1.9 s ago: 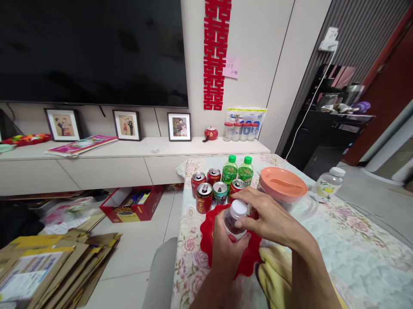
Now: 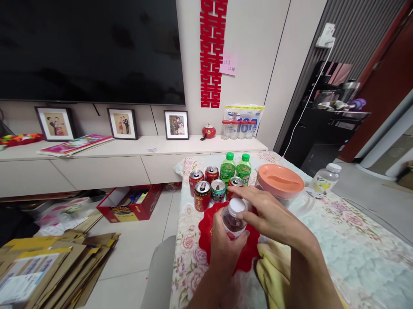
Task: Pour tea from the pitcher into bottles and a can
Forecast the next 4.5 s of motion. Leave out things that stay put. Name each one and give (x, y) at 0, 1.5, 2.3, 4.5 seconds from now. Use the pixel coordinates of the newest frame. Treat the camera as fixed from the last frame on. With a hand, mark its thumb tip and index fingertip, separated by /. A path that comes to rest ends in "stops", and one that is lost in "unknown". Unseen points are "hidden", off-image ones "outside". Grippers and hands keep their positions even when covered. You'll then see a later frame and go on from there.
yellow cloth: (277, 274) (277, 274) (292, 291) (253, 235)
left hand: (245, 228)/(230, 213) (243, 226)/(229, 207) (245, 230)/(230, 210) (238, 223)/(231, 207)
right hand: (243, 212)/(226, 189) (227, 211)/(219, 198) (264, 270)/(259, 245) (255, 203)/(246, 204)

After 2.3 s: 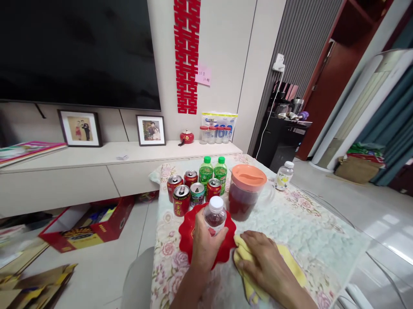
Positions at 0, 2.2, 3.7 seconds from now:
white bottle cap: (216, 203) (217, 202) (217, 194)
yellow cloth: (261, 268) (229, 227) (232, 228)
left hand: (223, 226)/(209, 210) (216, 219)/(210, 206) (225, 213)/(215, 205)
right hand: (240, 257)/(236, 236) (230, 199)/(223, 202) (236, 211)/(229, 202)

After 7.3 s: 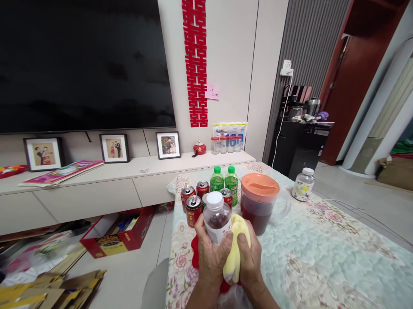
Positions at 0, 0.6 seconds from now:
clear plastic tea bottle: (217, 224) (226, 231)
white bottle cap: (215, 200) (230, 205)
yellow cloth: (236, 247) (244, 247)
left hand: (227, 229)/(206, 214) (231, 241)/(221, 214)
right hand: (241, 230)/(234, 218) (251, 227)/(239, 217)

